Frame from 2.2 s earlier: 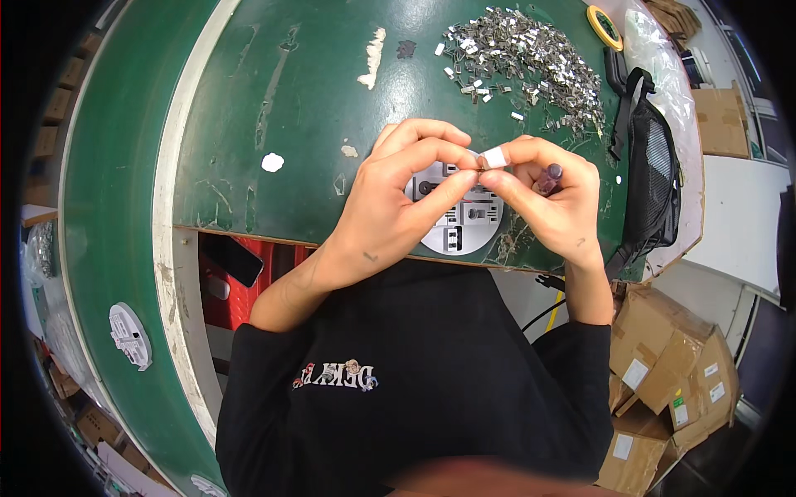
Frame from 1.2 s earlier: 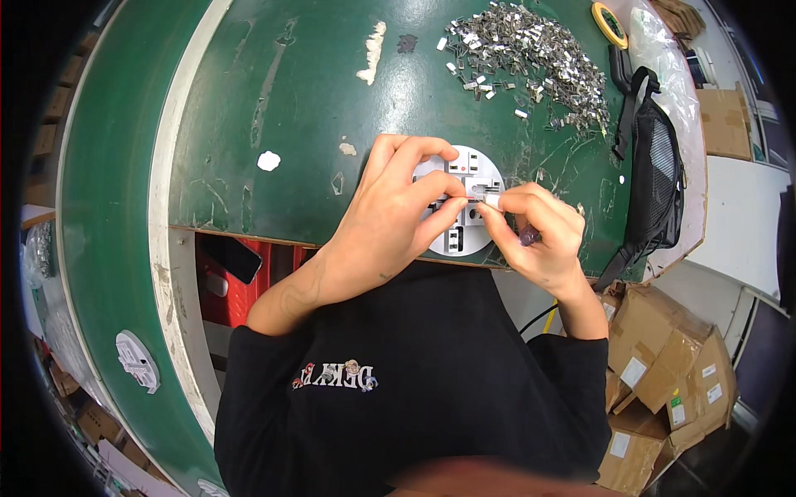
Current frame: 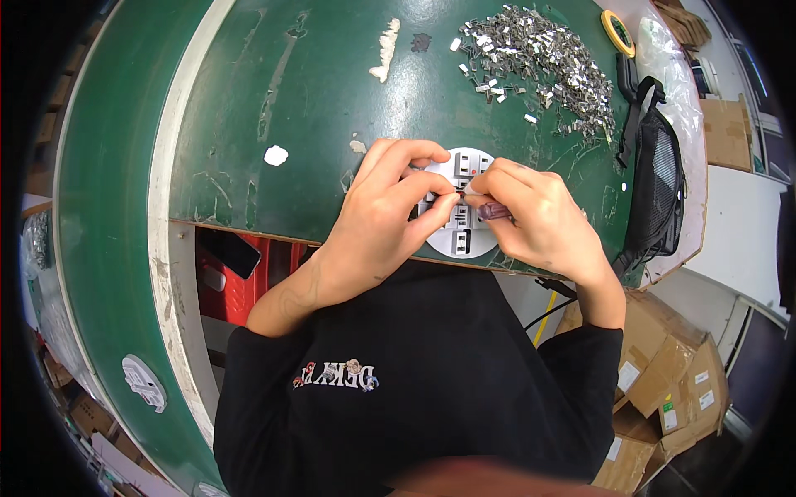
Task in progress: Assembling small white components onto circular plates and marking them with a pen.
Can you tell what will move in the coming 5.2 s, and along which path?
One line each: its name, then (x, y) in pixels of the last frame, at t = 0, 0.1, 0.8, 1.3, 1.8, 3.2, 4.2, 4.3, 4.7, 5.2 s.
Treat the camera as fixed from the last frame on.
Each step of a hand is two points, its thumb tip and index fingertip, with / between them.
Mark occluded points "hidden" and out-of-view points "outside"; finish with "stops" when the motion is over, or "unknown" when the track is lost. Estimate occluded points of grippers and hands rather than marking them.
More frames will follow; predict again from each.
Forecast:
round white plastic plate: hidden hidden hidden hidden hidden hidden (309, 23) (315, 86) (319, 130) (494, 230)
round white plastic plate: hidden hidden hidden hidden hidden hidden (320, 36) (323, 98) (329, 112) (329, 112)
dark purple pen-like tool: (494, 211) (480, 204) (494, 207) hidden hidden (598, 235) (599, 205) (585, 176) (551, 149) (605, 204)
left hand: (442, 201)/(448, 190) (441, 201)/(447, 190) (442, 222)/(445, 199) (462, 270)/(472, 169) (455, 273)/(463, 178) unknown
right hand: (488, 205)/(482, 197) (488, 207)/(479, 199) (490, 211)/(493, 218) (568, 204)/(547, 258) (619, 226)/(602, 260) (589, 197)/(583, 223) (569, 169)/(575, 180) (558, 156)/(560, 149) (535, 148)/(533, 138) (550, 193)/(553, 180)

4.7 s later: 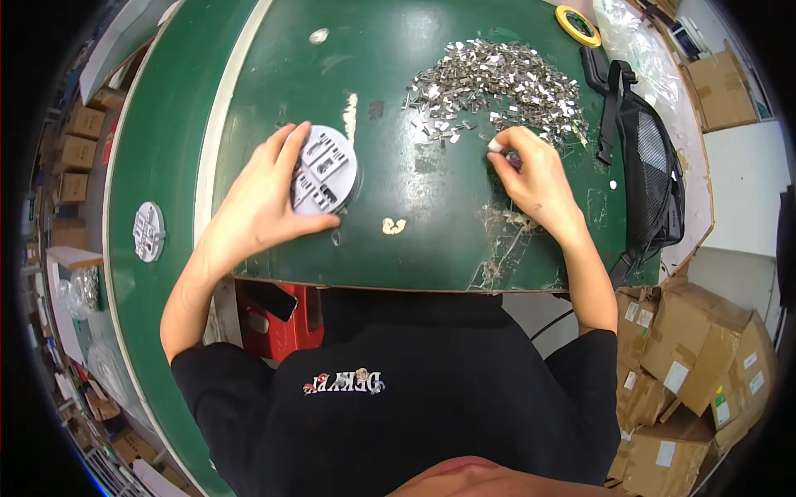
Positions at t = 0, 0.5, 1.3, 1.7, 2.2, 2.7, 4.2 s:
round white plastic plate: (316, 171) (462, 235) (440, 238) stops
dark purple pen-like tool: (512, 158) (557, 187) (534, 231) (528, 222) (515, 240) (492, 259) (518, 204)
small metal clip: hidden (492, 189) (474, 240) (469, 235) (457, 231) (447, 233) hidden
left hand: (318, 218)/(307, 126) (429, 272)/(466, 193) (444, 250)/(453, 241) (447, 245)/(455, 239) (438, 243)/(441, 235) (431, 243)/(433, 233) (451, 288)/(445, 200)
right hand: (497, 160)/(495, 152) (503, 191)/(500, 178) (486, 241)/(482, 233) (482, 236)/(481, 228) (475, 235)/(473, 228) (467, 237)/(461, 228) (474, 179)/(495, 236)

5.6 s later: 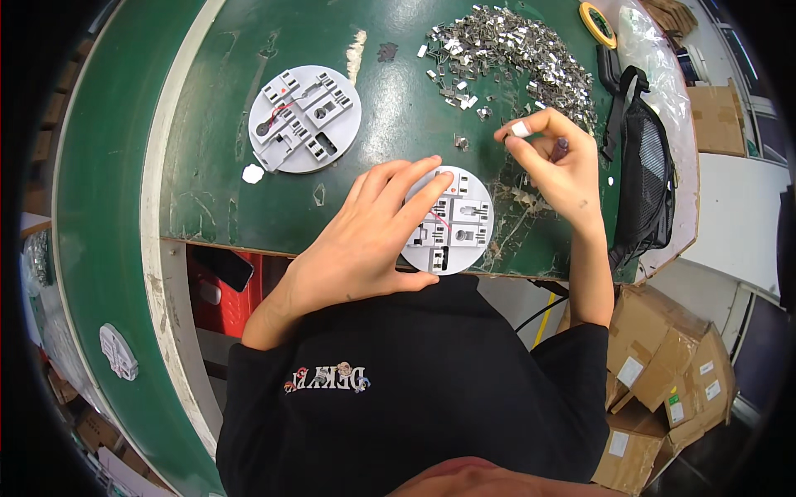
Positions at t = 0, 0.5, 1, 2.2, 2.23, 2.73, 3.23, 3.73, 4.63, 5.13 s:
dark purple pen-like tool: (558, 149) (529, 221) (541, 228) (513, 260) (513, 260) (510, 253) (510, 254) (493, 250) (481, 230) (487, 201)
small metal clip: (501, 139) (466, 214) (467, 221) (455, 226) (455, 226) (450, 225) (450, 226) (442, 220) (434, 216) hidden
right hand: (513, 146)/(514, 137) (478, 217)/(472, 192) (467, 232)/(466, 209) (467, 236)/(474, 229) (467, 236)/(473, 229) (467, 230)/(466, 224) (466, 233)/(466, 227) (465, 223)/(460, 219) (460, 216)/(464, 224) (541, 212)/(509, 266)

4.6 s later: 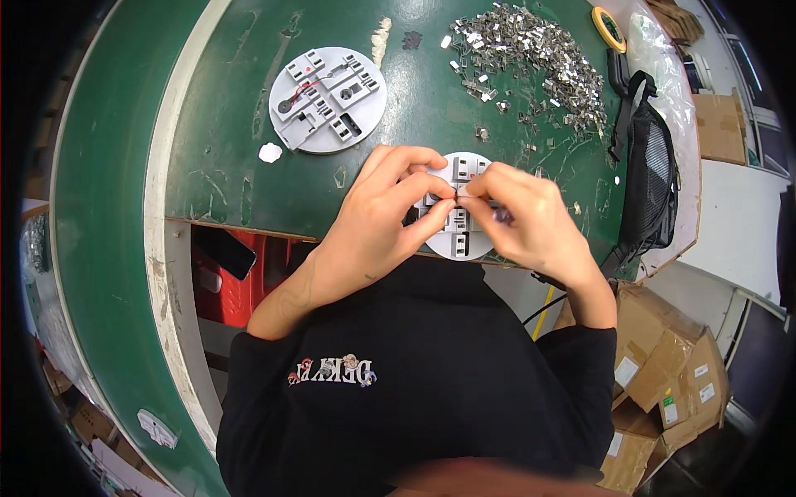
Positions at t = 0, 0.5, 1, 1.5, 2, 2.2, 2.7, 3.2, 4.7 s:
round white plastic plate: (458, 206) (458, 206) (458, 206) (129, 123) (117, 149) stops
round white plastic plate: (327, 99) (327, 99) (327, 99) (327, 99) (327, 99) (332, 99) (423, 167) (451, 185) (439, 174)
dark purple pen-like tool: (501, 215) (507, 188) (512, 163) (516, 141) (549, 135) (543, 134) (520, 150) (558, 153) (503, 175)
small metal clip: hidden hidden hidden (478, 132) (478, 132) (478, 132) (481, 136) (497, 145) (441, 162)
left hand: (440, 217)/(448, 193) (456, 256)/(471, 155) (450, 256)/(463, 155) (170, 125)/(118, 127) (333, 141)/(295, 54) (354, 148)/(324, 51) (408, 217)/(432, 106) (440, 224)/(462, 144) (422, 174)/(425, 166)
right hand: (481, 200)/(486, 208) (572, 185)/(536, 243) (593, 167)/(573, 210) (494, 143)/(493, 130) (511, 133)/(509, 117) (508, 130)/(507, 115) (495, 148)/(497, 138) (504, 157)/(506, 145) (459, 167)/(462, 162)

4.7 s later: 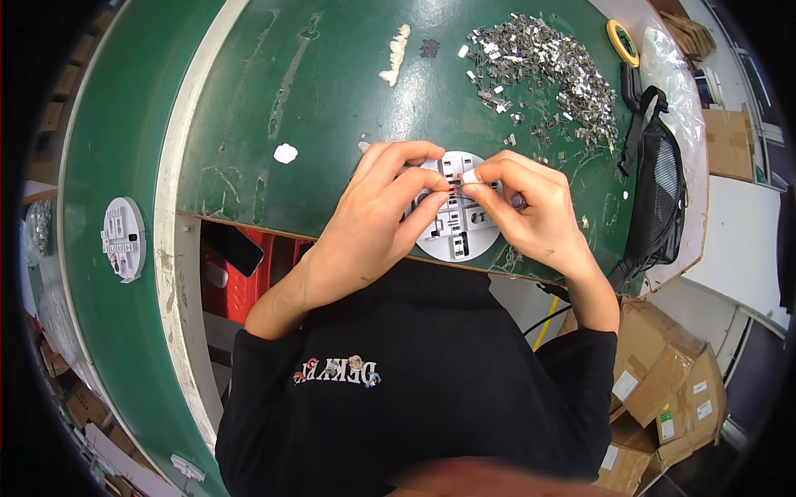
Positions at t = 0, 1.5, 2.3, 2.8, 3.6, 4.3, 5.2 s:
dark purple pen-like tool: (517, 201) (577, 190) (560, 163) (553, 153) (554, 194) (533, 216) (529, 226)
small metal clip: hidden hidden hidden (517, 138) (486, 184) (470, 196) (465, 203)
left hand: (437, 200)/(440, 193) (451, 238)/(450, 171) (454, 258)/(453, 156) (451, 255)/(455, 152) (464, 203)/(471, 181) (446, 202)/(462, 188) unknown
right hand: (473, 192)/(477, 187) (499, 165)/(513, 197) (572, 167)/(564, 204) (527, 144)/(528, 138) (490, 194)/(491, 184) (486, 206)/(490, 200) (479, 212)/(482, 206)

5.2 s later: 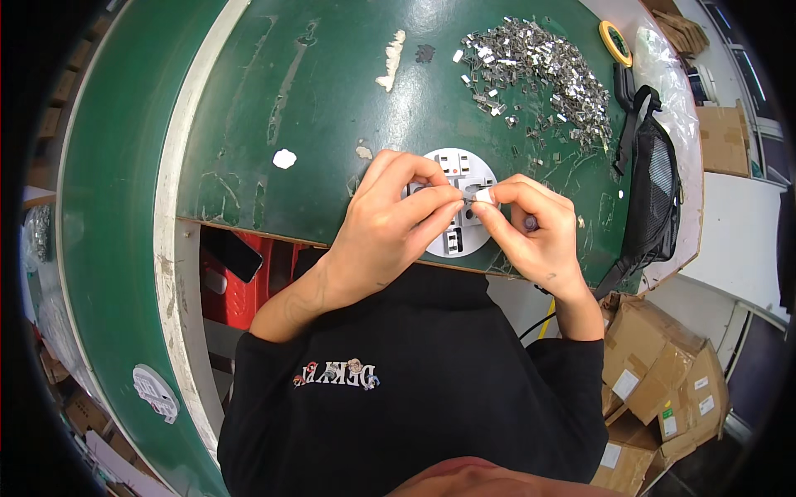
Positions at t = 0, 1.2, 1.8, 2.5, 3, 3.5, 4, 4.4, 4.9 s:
dark purple pen-like tool: (530, 222) (493, 226) (474, 228) (469, 243) (605, 212) (568, 249) (595, 203) (608, 206) hidden
small metal clip: (468, 201) (451, 203) (442, 206) (444, 208) hidden hidden hidden hidden hidden
right hand: (482, 210)/(484, 205) (483, 207)/(474, 200) (479, 214)/(467, 208) (467, 216)/(462, 216) (516, 196)/(533, 235) (515, 222)/(513, 265) (554, 191)/(549, 224) (581, 201)/(569, 212) (628, 168)/(571, 186)

